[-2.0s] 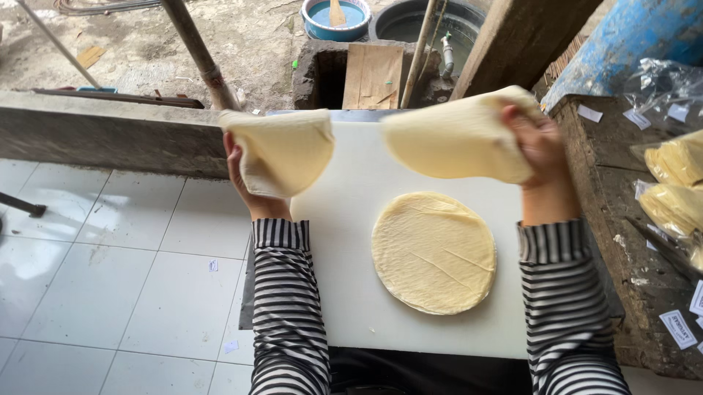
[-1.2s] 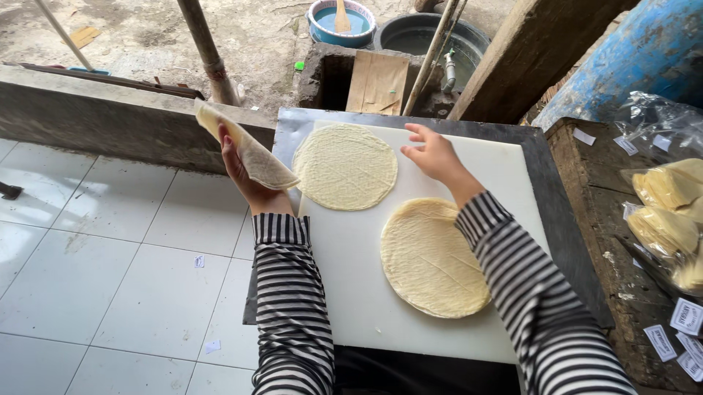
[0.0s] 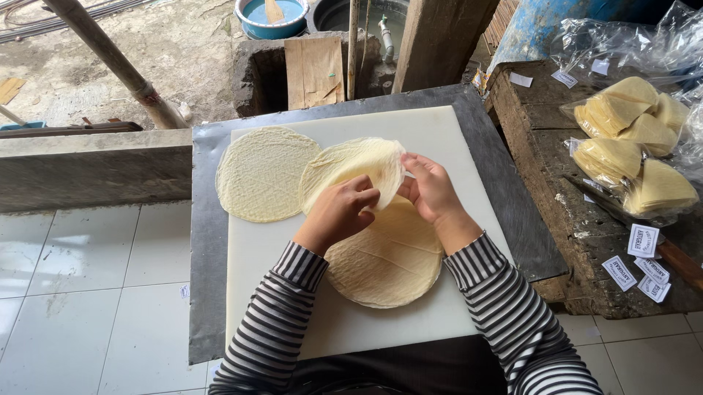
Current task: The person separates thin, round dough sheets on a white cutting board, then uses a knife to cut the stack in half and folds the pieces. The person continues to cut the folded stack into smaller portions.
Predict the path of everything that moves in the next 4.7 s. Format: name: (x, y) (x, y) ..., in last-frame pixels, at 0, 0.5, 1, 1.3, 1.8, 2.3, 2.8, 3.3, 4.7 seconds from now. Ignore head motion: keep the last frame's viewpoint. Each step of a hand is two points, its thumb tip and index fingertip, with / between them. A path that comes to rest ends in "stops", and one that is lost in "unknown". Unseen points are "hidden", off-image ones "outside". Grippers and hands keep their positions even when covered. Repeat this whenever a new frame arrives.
thin round dough sheet: (354, 172) (347, 172) (350, 172) (349, 172) (353, 173) (360, 185) (361, 179) (365, 192) (401, 164)
thin round dough sheet: (351, 172) (345, 172) (347, 172) (346, 172) (348, 173) (354, 183) (350, 179) (356, 192) (349, 174)
left hand: (369, 210)/(368, 206) (390, 189)/(374, 187) (375, 180)/(370, 181) (381, 190)/(383, 185) (364, 180)/(357, 181) (361, 176)/(354, 163) (364, 181)/(358, 159) (354, 171)/(350, 168) (314, 153)/(325, 154)
right hand: (406, 158)/(393, 156) (392, 175)/(383, 171) (393, 172)/(385, 170) (387, 176)/(384, 175) (385, 179)/(378, 174) (382, 178)/(381, 174) (386, 165)/(385, 166) (378, 171)/(379, 173) (423, 142)/(414, 151)

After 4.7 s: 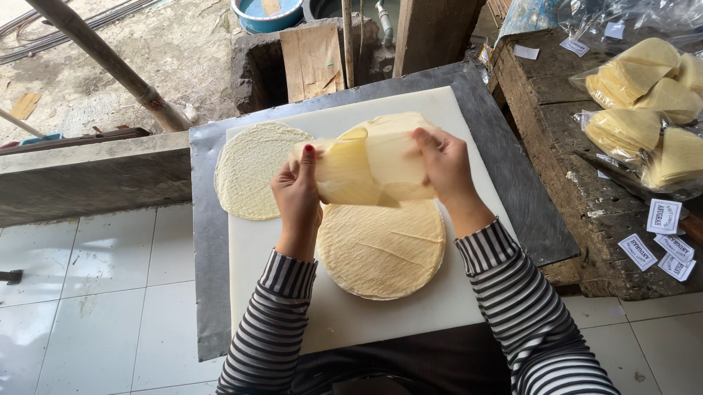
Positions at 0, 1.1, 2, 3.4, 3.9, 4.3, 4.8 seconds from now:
thin round dough sheet: (395, 156) (391, 176) (393, 153) (373, 230) (372, 234) (380, 241) (379, 244)
thin round dough sheet: (343, 170) (343, 176) (291, 168) (250, 209) stops
left hand: (305, 152)/(317, 152) (321, 166)/(313, 170) (248, 154)/(243, 139) (340, 199)/(342, 201) (341, 196)/(342, 197) (348, 208)/(342, 198) (350, 216)/(335, 198)
right hand: (417, 131)/(408, 141) (400, 149)/(424, 150) (439, 120)/(434, 124) (409, 226)/(419, 184) (420, 236)/(416, 224) (435, 259)/(434, 242) (429, 259)/(431, 244)

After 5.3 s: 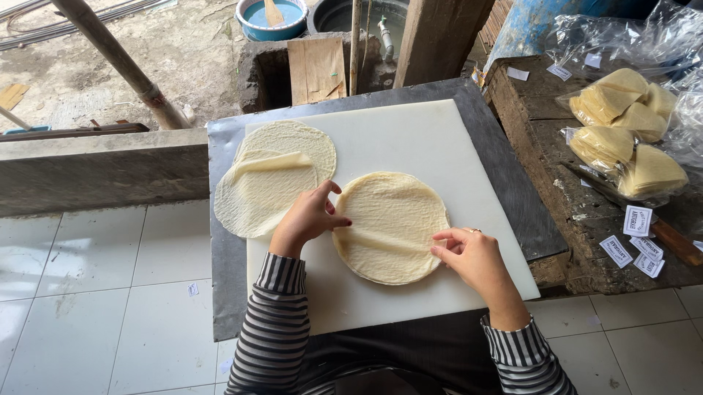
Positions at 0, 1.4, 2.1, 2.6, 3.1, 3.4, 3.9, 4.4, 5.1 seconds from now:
thin round dough sheet: (264, 194) (264, 194) (269, 194) (367, 169) (383, 182) (401, 183) (411, 234) (393, 221) (393, 221)
left hand: (346, 226)/(339, 193) (399, 276)/(378, 203) (299, 156)/(298, 156) (340, 168)/(348, 166) (358, 180)/(360, 172) (351, 169)/(359, 167) (356, 201)/(356, 201) (348, 211)/(341, 193) (346, 214)/(340, 192)
right hand: (433, 249)/(434, 238) (382, 233)/(379, 193) (442, 320)/(431, 307) (369, 176)/(377, 150) (414, 153)/(416, 148) (435, 152)/(435, 152) (434, 182)/(436, 185) (424, 196)/(424, 180) (425, 191)/(424, 185)

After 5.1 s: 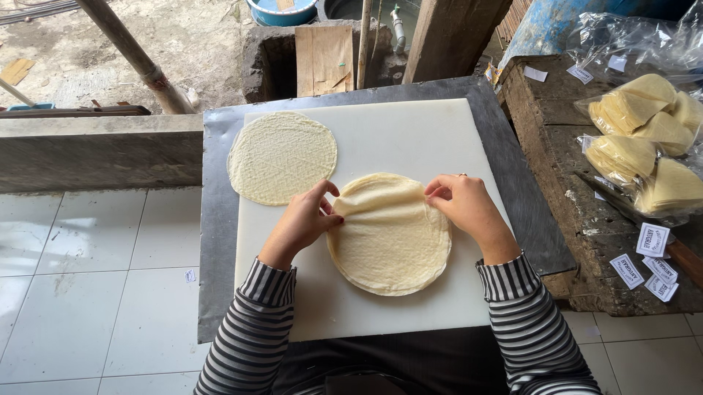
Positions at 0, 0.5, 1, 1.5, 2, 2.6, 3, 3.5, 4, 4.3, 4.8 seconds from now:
thin round dough sheet: (282, 158) (282, 158) (282, 158) (282, 158) (278, 169) (349, 145) (348, 148) (345, 149) (348, 150) (348, 154) (357, 164)
thin round dough sheet: (282, 158) (282, 158) (282, 158) (282, 158) (278, 169) (347, 145) (346, 148) (343, 150) (344, 151) (343, 154) (345, 164)
left hand: (341, 220)/(337, 197) (408, 263)/(400, 203) (355, 216)/(344, 184) (347, 190)/(332, 170) (325, 177)/(319, 173) (367, 177)/(361, 173) (365, 172)/(357, 163) (352, 159)/(349, 161) (340, 167)/(345, 171) (346, 176)/(343, 172) (340, 172)/(345, 158)
right hand: (427, 200)/(427, 193) (436, 198)/(429, 196) (383, 290)/(377, 229) (384, 276)/(382, 220) (371, 159)/(360, 162) (381, 162)/(368, 159) (376, 164)/(367, 163) (374, 166)/(370, 167) (366, 170)/(368, 166) (363, 172)/(370, 160) (373, 167)/(380, 152)

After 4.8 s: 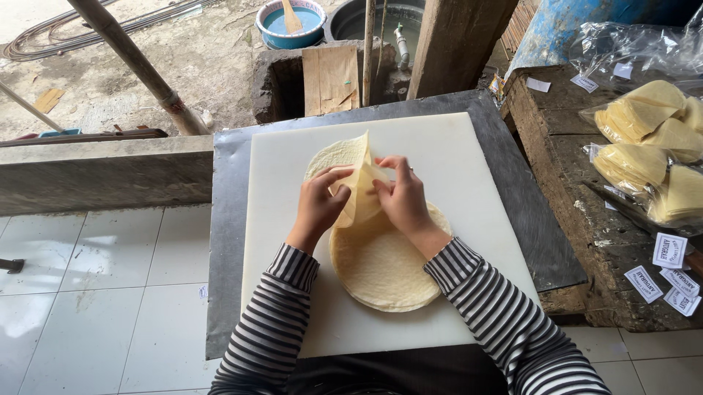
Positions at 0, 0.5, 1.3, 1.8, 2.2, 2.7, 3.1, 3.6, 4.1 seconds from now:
thin round dough sheet: (358, 178) (364, 181) (366, 191) (392, 171) (412, 150) (454, 155) (429, 173) (399, 244) (400, 247)
thin round dough sheet: (347, 178) (344, 181) (342, 191) (332, 176) (323, 156) (241, 179) (289, 192) stops
left hand: (344, 185)/(349, 172) (338, 173)/(336, 164) (337, 189)/(353, 165) (315, 170)/(312, 144) (292, 164)/(288, 139) (249, 162)/(251, 146) (365, 202)/(351, 154) (362, 216)/(361, 217) (355, 220)/(352, 215)
right hand: (376, 179)/(382, 165) (382, 180)/(375, 163) (378, 189)/(365, 161) (407, 162)/(404, 137) (444, 143)/(448, 121) (468, 138)/(475, 114) (433, 188)/(439, 142) (442, 243)/(439, 218) (450, 230)/(450, 214)

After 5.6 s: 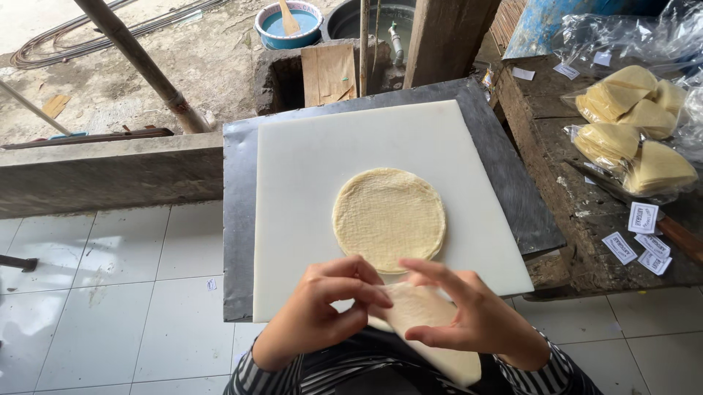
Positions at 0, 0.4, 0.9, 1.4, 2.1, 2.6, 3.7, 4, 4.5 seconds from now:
thin round dough sheet: (426, 327) (375, 215) (386, 221) stops
left hand: (360, 309)/(379, 305) (339, 208)/(331, 191) (373, 264)/(373, 258) (395, 266)/(395, 262) (347, 217)/(332, 214) (343, 216)/(335, 211) (408, 211)/(393, 177) (379, 191)/(364, 164) (302, 202)/(284, 180)
right hand: (411, 337)/(400, 264) (417, 199)/(426, 194) (438, 227)/(439, 221) (439, 236)/(439, 224) (425, 192)/(431, 188) (433, 188)/(435, 181) (456, 268)/(477, 221) (447, 280)/(451, 249) (472, 250)/(464, 228)

